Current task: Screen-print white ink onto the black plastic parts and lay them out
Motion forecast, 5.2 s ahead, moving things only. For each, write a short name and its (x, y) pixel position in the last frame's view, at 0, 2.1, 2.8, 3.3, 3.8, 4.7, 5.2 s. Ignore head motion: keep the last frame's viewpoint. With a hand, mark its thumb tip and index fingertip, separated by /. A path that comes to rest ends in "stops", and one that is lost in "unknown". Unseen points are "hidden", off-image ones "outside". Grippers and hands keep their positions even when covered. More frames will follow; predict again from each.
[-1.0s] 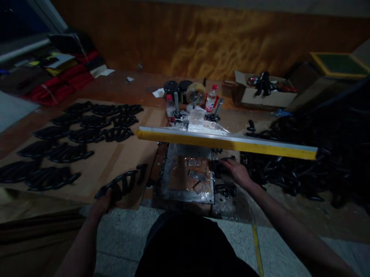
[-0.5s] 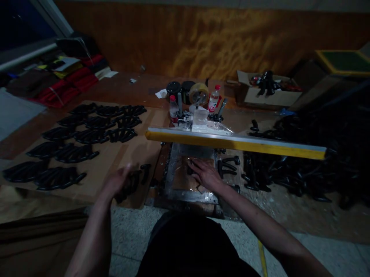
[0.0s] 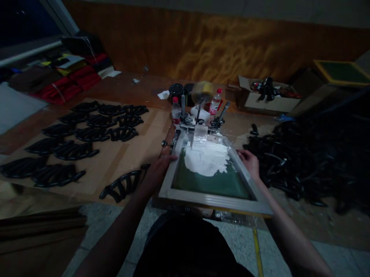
aluminium screen-printing frame: (208, 171) (235, 132) stops
bunch of black plastic parts: (123, 185) (123, 185) (116, 183) (112, 175) (100, 159) (102, 142) (117, 147)
left hand: (169, 157)/(176, 157) (179, 175)/(184, 178) unknown
right hand: (235, 149)/(232, 145) (185, 175)/(185, 175) (131, 188)/(134, 184) (133, 184)/(132, 180) (131, 180)/(126, 178) (158, 169)/(154, 165) (261, 173)/(263, 171)

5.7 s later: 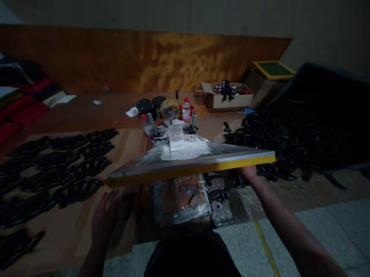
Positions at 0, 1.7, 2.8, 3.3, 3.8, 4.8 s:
aluminium screen-printing frame: (188, 158) (188, 185) (190, 152) (190, 152) (197, 149) (189, 181)
ink-covered squeegee: (176, 136) (186, 193) (174, 136) (174, 136) (174, 136) (181, 185)
black plastic handle part: hidden hidden (177, 185) (154, 196) (104, 221) (104, 221)
black plastic handle part: hidden hidden (212, 175) (212, 171) (179, 186) hidden
left hand: (116, 198)/(113, 192) (162, 197)/(160, 188) unknown
right hand: (232, 164)/(232, 158) (189, 193)/(186, 195) (181, 191)/(181, 188) (216, 172)/(211, 166) (187, 187)/(181, 184) (188, 189)/(185, 190)

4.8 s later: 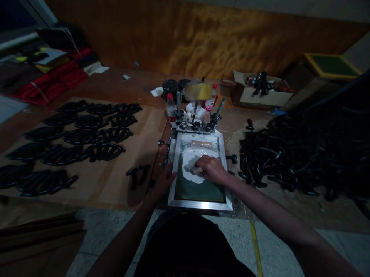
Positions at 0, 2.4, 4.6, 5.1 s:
aluminium screen-printing frame: (199, 169) (205, 171) (224, 138) (224, 138)
ink-covered squeegee: (198, 167) (201, 118) stops
black plastic handle part: hidden hidden (224, 161) (195, 166)
left hand: (176, 172)/(173, 164) (170, 166)/(173, 162) unknown
right hand: (201, 174)/(197, 174) (228, 151)/(227, 146) (230, 160)/(225, 157) (208, 166)/(201, 161)

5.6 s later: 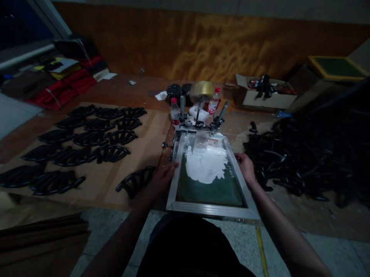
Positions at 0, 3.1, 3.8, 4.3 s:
aluminium screen-printing frame: (208, 172) (229, 140) (229, 140) (209, 173)
bunch of black plastic parts: (136, 181) (131, 182) (128, 185) (128, 185)
black plastic handle part: hidden (231, 176) (196, 171) hidden
left hand: (173, 167)/(177, 164) (150, 180)/(147, 177) (155, 154)/(152, 151) (174, 167)/(178, 166)
right hand: (228, 158)/(224, 153) (234, 175)/(231, 173) (201, 177)/(196, 173) (229, 156)/(225, 153)

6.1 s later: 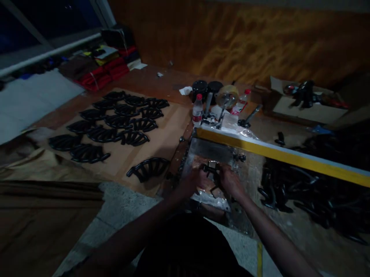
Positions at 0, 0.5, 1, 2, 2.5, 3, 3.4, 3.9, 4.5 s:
aluminium screen-printing frame: (260, 148) (260, 148) (260, 148) (260, 148) (260, 148) (260, 148) (234, 143) (220, 177) (216, 175)
ink-covered squeegee: (230, 123) (230, 123) (230, 123) (230, 123) (230, 123) (230, 123) (230, 123) (230, 123) (218, 180)
bunch of black plastic parts: (148, 168) (136, 169) (132, 159) (121, 150) (125, 154) stops
black plastic handle part: (209, 170) (121, 183) hidden hidden hidden hidden hidden hidden hidden
black plastic handle part: hidden hidden hidden hidden hidden (274, 185) (212, 173) hidden hidden
right hand: (216, 172)/(215, 169) (153, 173)/(155, 168) (147, 174)/(149, 167) unknown

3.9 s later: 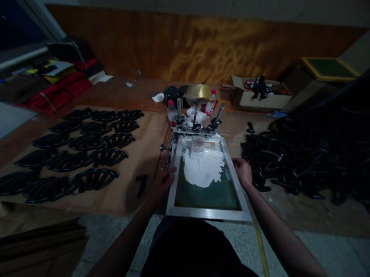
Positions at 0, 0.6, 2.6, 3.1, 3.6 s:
aluminium screen-printing frame: (205, 175) (202, 175) (217, 146) (217, 146) (210, 172)
ink-covered squeegee: (198, 146) (201, 181) (198, 126) stops
black plastic handle part: hidden hidden (247, 169) (204, 168) hidden
left hand: (174, 173)/(175, 169) (177, 179)/(175, 171) (135, 187)/(131, 190) (135, 174)/(135, 174) (167, 160)/(175, 162)
right hand: (226, 159)/(226, 155) (204, 181)/(199, 181) (244, 164)/(247, 164) (213, 171)/(207, 167) (224, 163)/(225, 164)

